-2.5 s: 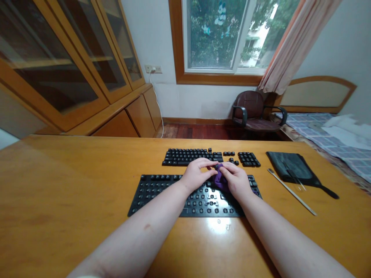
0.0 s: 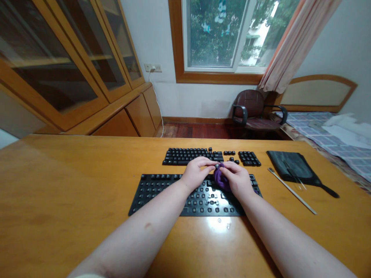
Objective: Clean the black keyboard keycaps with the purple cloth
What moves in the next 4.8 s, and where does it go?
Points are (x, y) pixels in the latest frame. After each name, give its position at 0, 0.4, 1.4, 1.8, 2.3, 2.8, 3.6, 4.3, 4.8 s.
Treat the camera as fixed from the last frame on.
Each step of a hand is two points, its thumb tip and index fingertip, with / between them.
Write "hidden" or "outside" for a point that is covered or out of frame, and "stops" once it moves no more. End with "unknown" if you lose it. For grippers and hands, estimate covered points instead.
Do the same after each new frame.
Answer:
purple cloth: (220, 178) (220, 178) (220, 175) (223, 176) (222, 180) (222, 183) (223, 183) (223, 183) (226, 185)
black keycap: (217, 166) (217, 165) (217, 167) (217, 168) (215, 168) (216, 169) (217, 166) (217, 168) (218, 173)
left hand: (215, 167)/(218, 164) (215, 168)/(218, 162) (215, 172)/(219, 165) (217, 172)/(219, 163) (216, 170)/(217, 166) (217, 171)/(217, 168) (213, 167)/(215, 166) (213, 167)/(216, 164) (209, 162)/(212, 161)
right hand: (220, 168)/(218, 168) (219, 168)/(217, 167) (217, 170)/(217, 160) (222, 165)/(221, 158) (224, 171)/(222, 167) (217, 170)/(217, 166) (218, 169)/(219, 165) (216, 171)/(218, 167) (218, 175)/(217, 171)

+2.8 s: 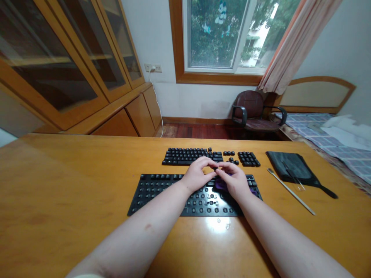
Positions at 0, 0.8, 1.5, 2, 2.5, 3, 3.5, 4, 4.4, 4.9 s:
purple cloth: (222, 184) (222, 184) (223, 183) (226, 185) (248, 190) stops
black keycap: (216, 169) (217, 167) (216, 168) (218, 174) (209, 179) (205, 180) stops
left hand: (217, 171)/(217, 168) (213, 168)/(215, 166) (213, 167)/(216, 164) (208, 162)/(211, 161) stops
right hand: (217, 170)/(216, 166) (218, 170)/(218, 165) (216, 171)/(218, 168) (218, 176)/(217, 171) (211, 183)/(210, 180) (206, 186)/(204, 182) (206, 185)/(205, 185) stops

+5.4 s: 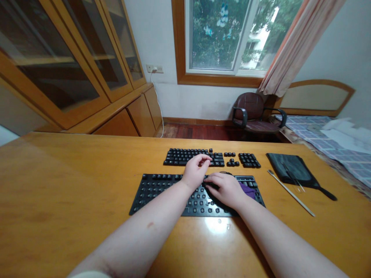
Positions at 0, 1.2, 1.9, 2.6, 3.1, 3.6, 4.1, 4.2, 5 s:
purple cloth: (247, 190) (247, 191) (249, 191) (248, 191) (247, 191) (246, 191) (225, 188) (225, 188) (246, 190)
black keycap: (206, 179) (206, 179) (211, 172) (206, 178) stops
right hand: (208, 186)/(205, 182) (208, 186)/(205, 184) (213, 175)/(210, 170) (208, 186)/(205, 184) (207, 184)/(206, 186) (207, 187)/(202, 187) (220, 167)/(217, 162) (220, 167)/(217, 162) (208, 185)/(204, 182)

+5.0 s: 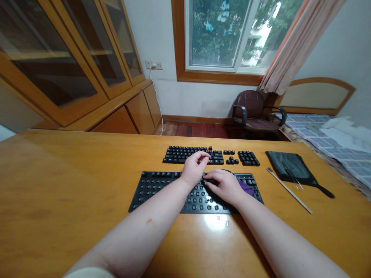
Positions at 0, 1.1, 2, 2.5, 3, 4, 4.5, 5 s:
purple cloth: (245, 188) (246, 189) (246, 189) (246, 189) (246, 189) (246, 189) (225, 176) (227, 183)
black keycap: (210, 148) (210, 148) (210, 143) (212, 142) (214, 178) hidden hidden hidden
left hand: (207, 158)/(210, 157) (207, 158)/(210, 158) (210, 143)/(211, 142) (214, 143)/(213, 142) (210, 182)/(216, 177) (208, 175)/(211, 171) stops
right hand: (207, 183)/(203, 179) (207, 182)/(205, 183) (210, 178)/(210, 182) (211, 177)/(210, 181) (219, 177)/(215, 180) (217, 172)/(214, 165) (222, 169)/(222, 161) (224, 173)/(219, 174)

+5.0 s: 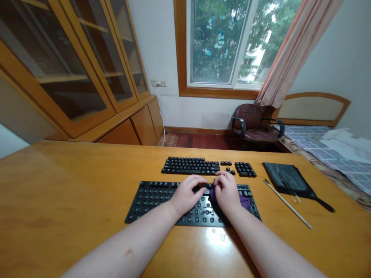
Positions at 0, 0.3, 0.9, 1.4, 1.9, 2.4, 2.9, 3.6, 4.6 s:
purple cloth: (223, 195) (214, 191) (212, 192) stops
right hand: (219, 184)/(215, 185) (215, 182)/(214, 175) (209, 182)/(208, 181) (208, 184)/(204, 181) (206, 186)/(206, 180) (207, 185)/(206, 184) (208, 184)/(207, 183) (208, 182)/(207, 181) (208, 183)/(204, 180)

